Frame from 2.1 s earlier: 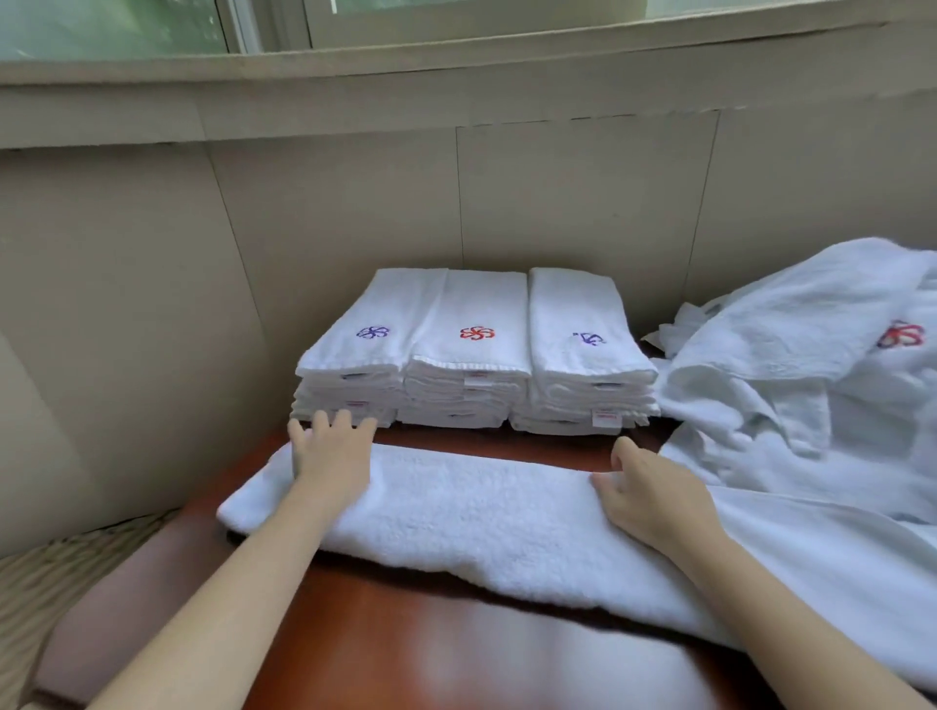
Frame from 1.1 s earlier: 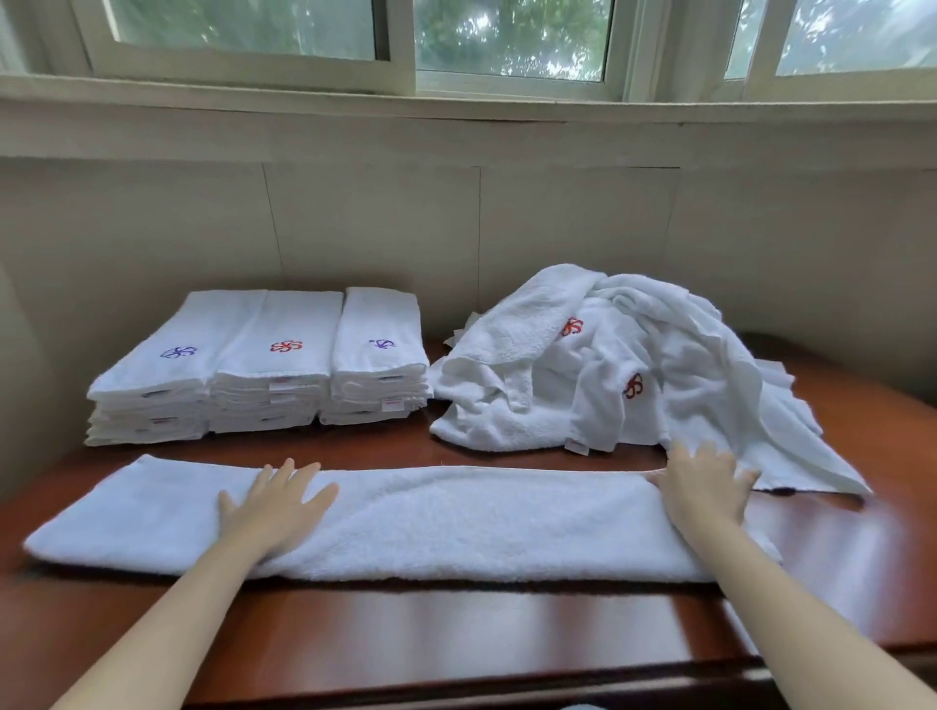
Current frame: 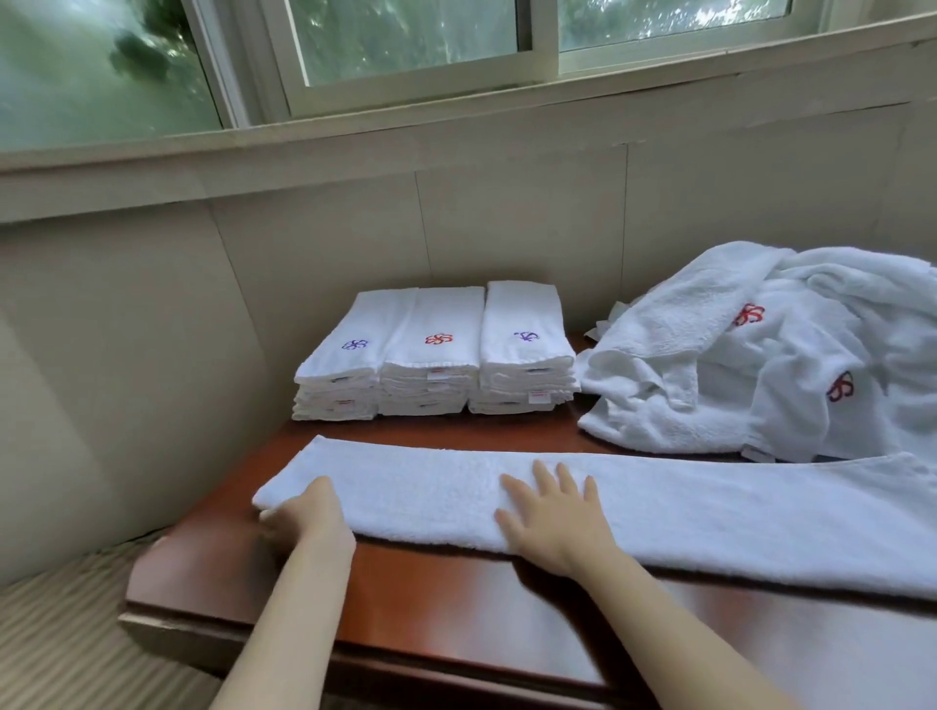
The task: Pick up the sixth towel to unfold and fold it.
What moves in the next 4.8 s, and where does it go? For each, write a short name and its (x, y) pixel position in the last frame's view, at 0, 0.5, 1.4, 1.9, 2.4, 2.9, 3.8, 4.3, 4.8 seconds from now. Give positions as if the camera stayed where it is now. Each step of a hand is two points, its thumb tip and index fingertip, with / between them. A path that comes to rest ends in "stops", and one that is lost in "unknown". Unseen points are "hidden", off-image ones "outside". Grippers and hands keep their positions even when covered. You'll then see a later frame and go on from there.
white towel with purple flower emblem: (564, 505) (687, 508) (727, 521) (662, 524) (659, 523) (654, 505) (596, 551) (459, 378) (380, 325)
left hand: (327, 482)/(283, 512) (571, 494)/(574, 458) (625, 471)/(563, 464) (585, 457)/(544, 423) (587, 463)/(548, 436) (504, 452)/(452, 454) (548, 500)/(538, 440) (394, 311)/(388, 251) (333, 354)/(330, 356)
right hand: (501, 508)/(504, 473) (714, 434)/(671, 465) outside (776, 477)/(796, 439) (813, 486)/(818, 468) (773, 503)/(786, 493) (602, 471)/(587, 457) (466, 315)/(453, 269) (397, 317)/(406, 313)

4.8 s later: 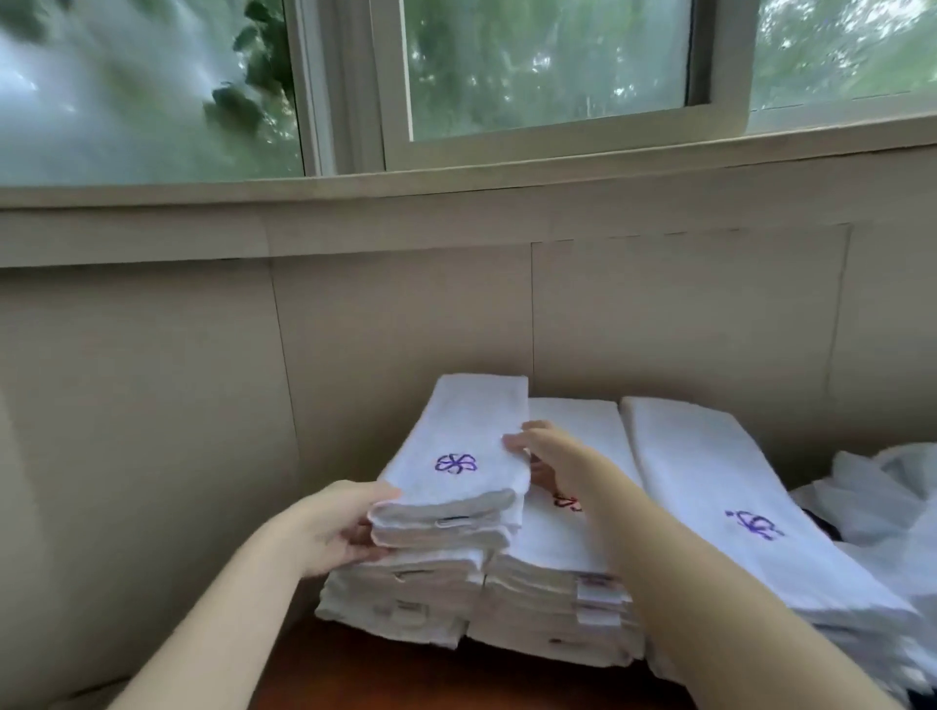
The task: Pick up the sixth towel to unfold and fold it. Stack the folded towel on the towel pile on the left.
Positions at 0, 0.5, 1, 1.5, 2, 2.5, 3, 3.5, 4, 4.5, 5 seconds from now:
left hand: (400, 509)/(398, 515) (371, 510)/(369, 507) (410, 610)/(391, 525) outside outside outside unknown
right hand: (500, 445)/(510, 437) (497, 450)/(503, 430) (485, 610)/(468, 517) outside unknown

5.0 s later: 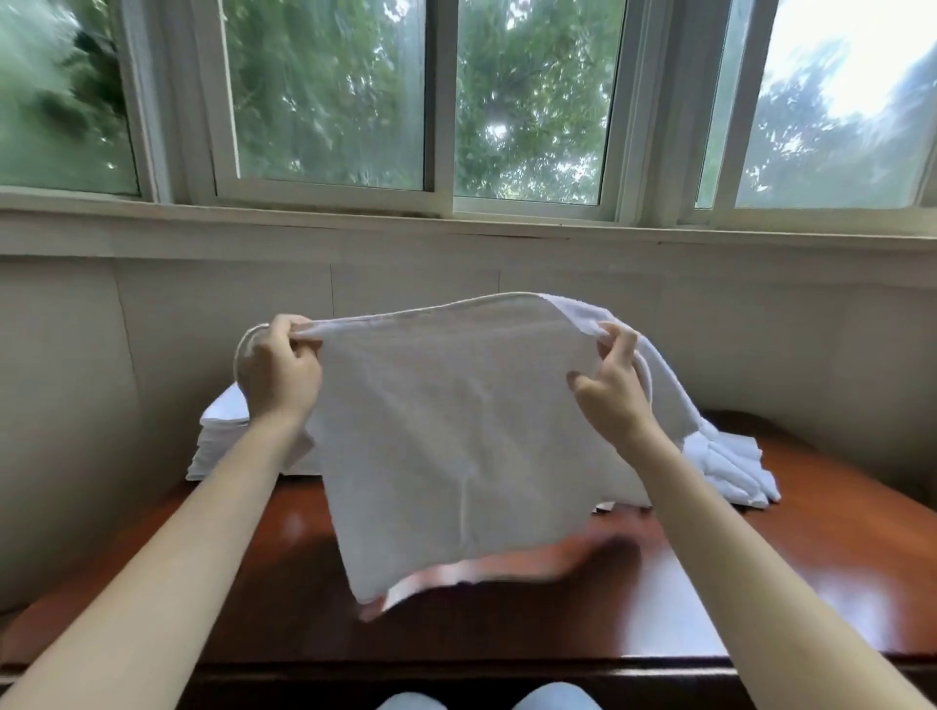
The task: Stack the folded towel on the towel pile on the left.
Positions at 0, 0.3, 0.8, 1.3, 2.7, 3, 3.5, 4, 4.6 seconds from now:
white towel with red flower emblem: (461, 432) (453, 363) (438, 532) (388, 567) (392, 550) (385, 540) (390, 556) (396, 563) (411, 564)
left hand: (296, 345)/(306, 334) (295, 298)/(235, 218) (333, 522)/(310, 484) (177, 543)/(183, 519) (232, 474)/(239, 471) (207, 515)/(214, 502) (199, 556)/(207, 534) (472, 512)/(461, 499) (488, 523)/(475, 498)
right hand: (577, 374)/(597, 332) (608, 318)/(689, 246) (513, 507)/(521, 481) (552, 542)/(568, 517) (512, 442)/(512, 443) (522, 467)/(526, 463) (554, 539)/(562, 510) (619, 520)/(632, 512) (620, 506)/(630, 491)

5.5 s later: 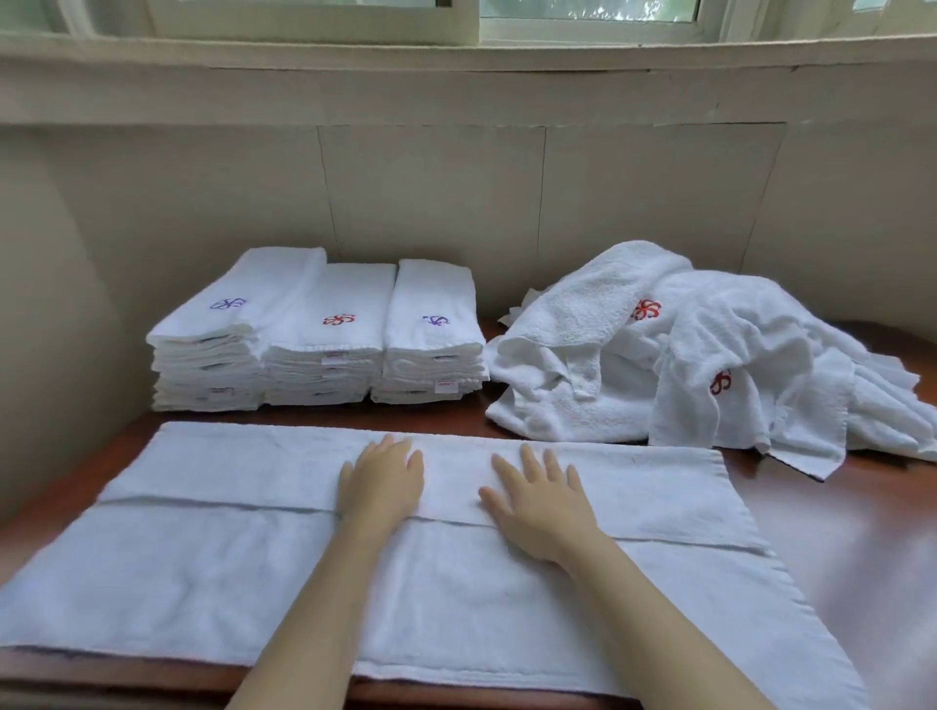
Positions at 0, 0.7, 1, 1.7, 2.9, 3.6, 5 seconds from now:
white towel with red flower emblem: (432, 542) (375, 547) (387, 572) (406, 491) (433, 525) (447, 516) (604, 502)
left hand: (415, 444)/(410, 431) (221, 611)/(237, 527) (109, 692)/(143, 629) (90, 466)/(100, 475) (420, 474)/(417, 476) (409, 453)/(421, 458) (454, 485)/(466, 458)
right hand: (482, 480)/(493, 446) (319, 619)/(316, 543) (308, 690)/(301, 635) (510, 425)/(506, 418) (674, 495)/(672, 493) (452, 498)/(457, 471) (712, 436)/(723, 440)

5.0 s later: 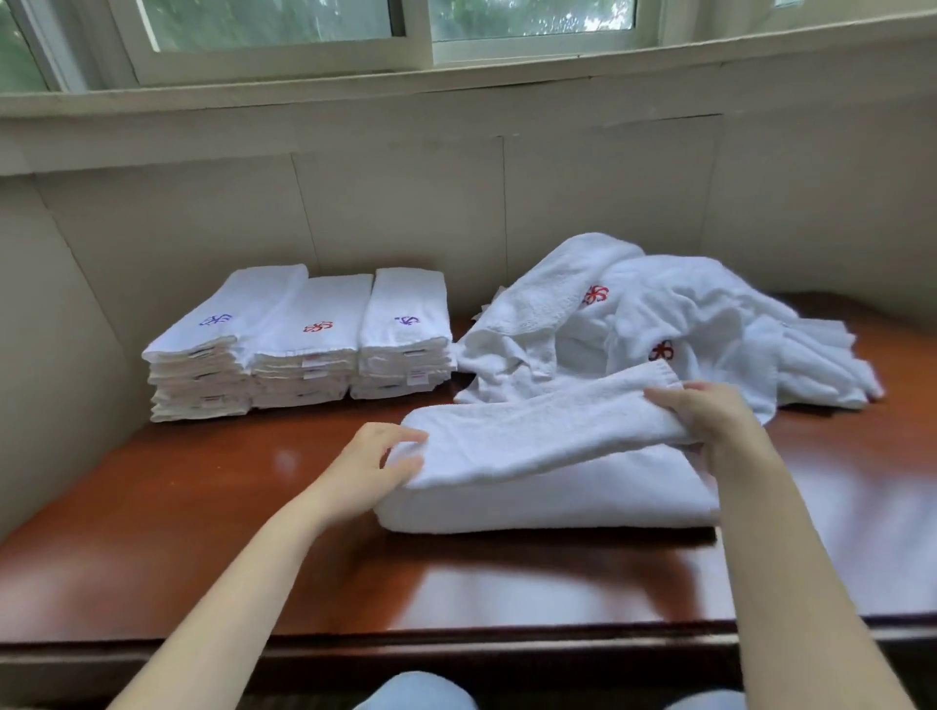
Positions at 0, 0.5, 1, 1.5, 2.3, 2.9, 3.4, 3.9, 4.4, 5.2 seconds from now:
white towel with red flower emblem: (549, 461) (536, 482) (523, 477) (523, 476) (517, 480) (502, 437) (517, 481) (528, 493) (524, 529) (369, 357)
left hand: (418, 457)/(429, 435) (430, 459)/(395, 431) (406, 467)/(384, 447) (474, 470)/(463, 432) (405, 445)/(394, 453) (401, 382)/(394, 366) (418, 450)/(413, 438) (493, 468)/(482, 434) (450, 505)/(411, 505) (245, 365)/(242, 337)
right hand: (642, 397)/(648, 398) (676, 432)/(686, 446) (661, 451)/(697, 422) (524, 457)/(529, 431) (411, 540)/(422, 453) (592, 396)/(613, 389) (654, 446)/(668, 437) (540, 447)/(545, 420) (642, 459)/(693, 468) (412, 272)/(408, 244)

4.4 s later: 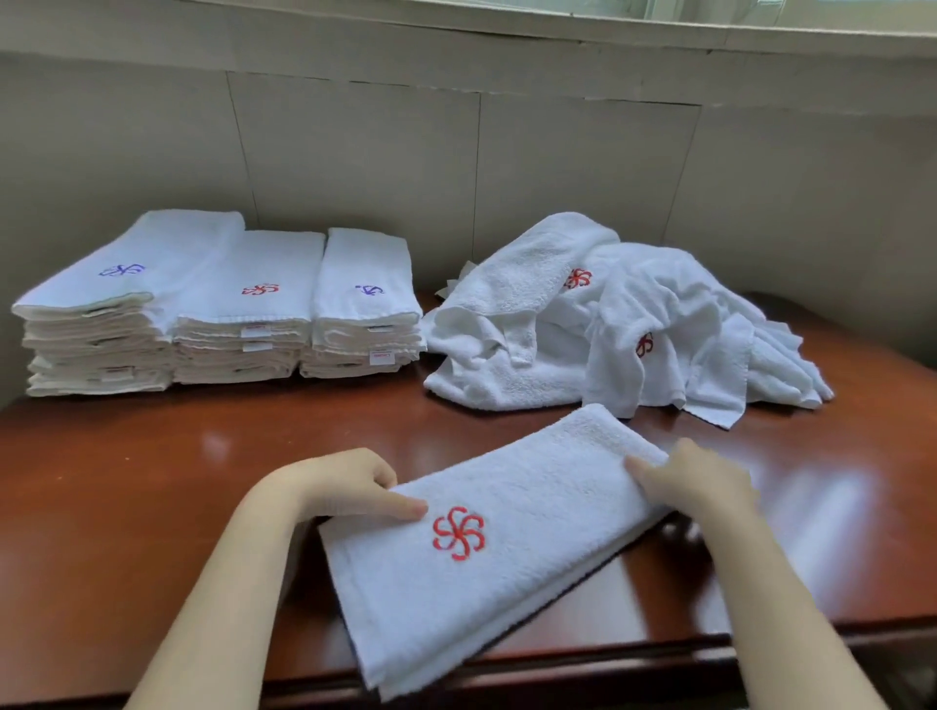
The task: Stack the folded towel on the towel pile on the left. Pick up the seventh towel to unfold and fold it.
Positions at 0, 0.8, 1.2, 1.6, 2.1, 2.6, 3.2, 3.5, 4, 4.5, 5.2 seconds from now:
white towel with red flower emblem: (498, 527) (329, 330) (274, 276) (280, 282) (251, 266) stops
white towel with red flower emblem: (663, 331) (663, 331) (663, 331) (663, 331) (663, 331) (681, 331) (565, 447) (450, 486) (471, 497) (448, 487) (454, 454)
left hand: (429, 508)/(381, 508) (173, 335)/(167, 296) (196, 280)/(180, 271) (201, 287)/(206, 285) (293, 318)/(296, 323) (546, 333)/(543, 325) (464, 446)/(457, 441) (443, 475)/(427, 463) (342, 527)/(350, 515) (249, 494)/(262, 449) (300, 402)/(323, 378)
right hand: (628, 456)/(674, 465) (397, 231)/(396, 196) (286, 257)/(308, 259) (296, 261)/(302, 253) (480, 320)/(486, 301) (667, 335)/(675, 295) (623, 430)/(610, 403) (593, 484)/(585, 463) (567, 514)/(579, 501) (468, 520)/(460, 466) (565, 477)/(572, 448)

